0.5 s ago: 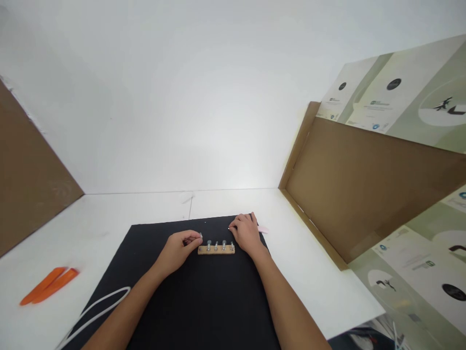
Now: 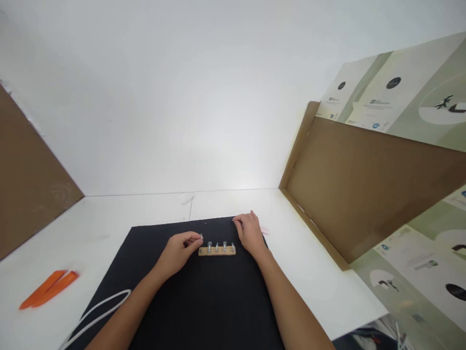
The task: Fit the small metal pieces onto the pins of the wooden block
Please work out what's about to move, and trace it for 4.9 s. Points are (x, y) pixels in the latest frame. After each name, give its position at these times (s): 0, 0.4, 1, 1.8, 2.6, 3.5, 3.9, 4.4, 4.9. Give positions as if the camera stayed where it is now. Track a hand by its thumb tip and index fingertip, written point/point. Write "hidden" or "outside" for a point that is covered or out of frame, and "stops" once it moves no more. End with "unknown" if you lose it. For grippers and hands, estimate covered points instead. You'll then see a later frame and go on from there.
small white stick: (234, 220) (230, 222) (219, 221) (208, 237) (212, 230) (214, 227) (208, 237) (212, 231) (210, 231)
right hand: (237, 221)/(233, 222) (234, 224)/(232, 228) (218, 223)/(220, 223) (210, 239)/(210, 238) (213, 232)/(216, 231) (213, 231)/(218, 232) (208, 240)/(213, 239) (211, 234)/(216, 235) (210, 235)/(214, 235)

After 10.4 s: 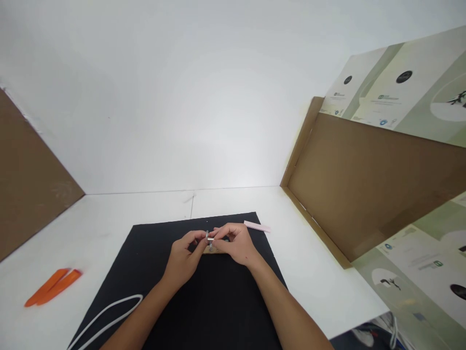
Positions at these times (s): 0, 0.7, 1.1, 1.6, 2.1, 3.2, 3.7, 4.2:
small white stick: (211, 239) (211, 241) (213, 232) (214, 227) (211, 236) (211, 235) (213, 231) (213, 230)
right hand: (211, 242)/(216, 241) (212, 245)/(216, 243) (213, 237)/(218, 236) (215, 232)/(218, 231) (211, 241)/(215, 239) (212, 241)/(216, 239) (214, 236)/(218, 235) (213, 235)/(217, 235)

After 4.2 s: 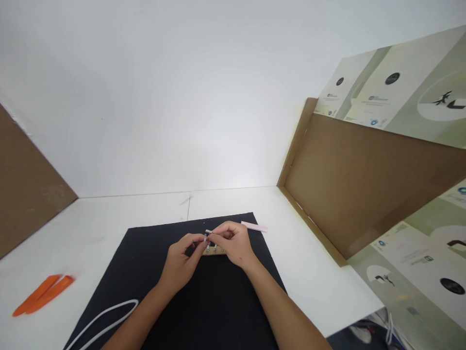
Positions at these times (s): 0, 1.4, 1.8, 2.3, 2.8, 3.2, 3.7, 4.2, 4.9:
small white stick: (209, 231) (209, 237) (208, 239) (207, 242) (209, 234) (207, 240) (207, 233) (205, 242) (206, 240)
right hand: (209, 237)/(213, 236) (209, 242)/(214, 240) (209, 244)/(213, 242) (208, 247)/(212, 243) (209, 239)/(213, 238) (208, 246)/(211, 242) (208, 238)/(211, 237) (206, 246)/(210, 243) (207, 244)/(210, 242)

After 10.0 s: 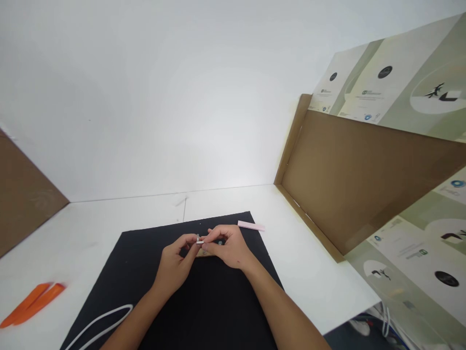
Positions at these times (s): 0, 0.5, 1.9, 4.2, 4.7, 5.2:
wooden block with metal pins: (208, 253) (208, 253) (208, 253) (208, 253) (213, 250) (215, 246)
small metal piece: (198, 238) (199, 239) (195, 248) (193, 248) (196, 245) (200, 235)
small white stick: (200, 243) (202, 234) (207, 229) (215, 221) stops
right hand: (202, 245)/(204, 244) (204, 237)/(207, 237) (208, 232)/(212, 231) (216, 224)/(219, 224) (218, 222)/(219, 222) (218, 221)/(220, 221)

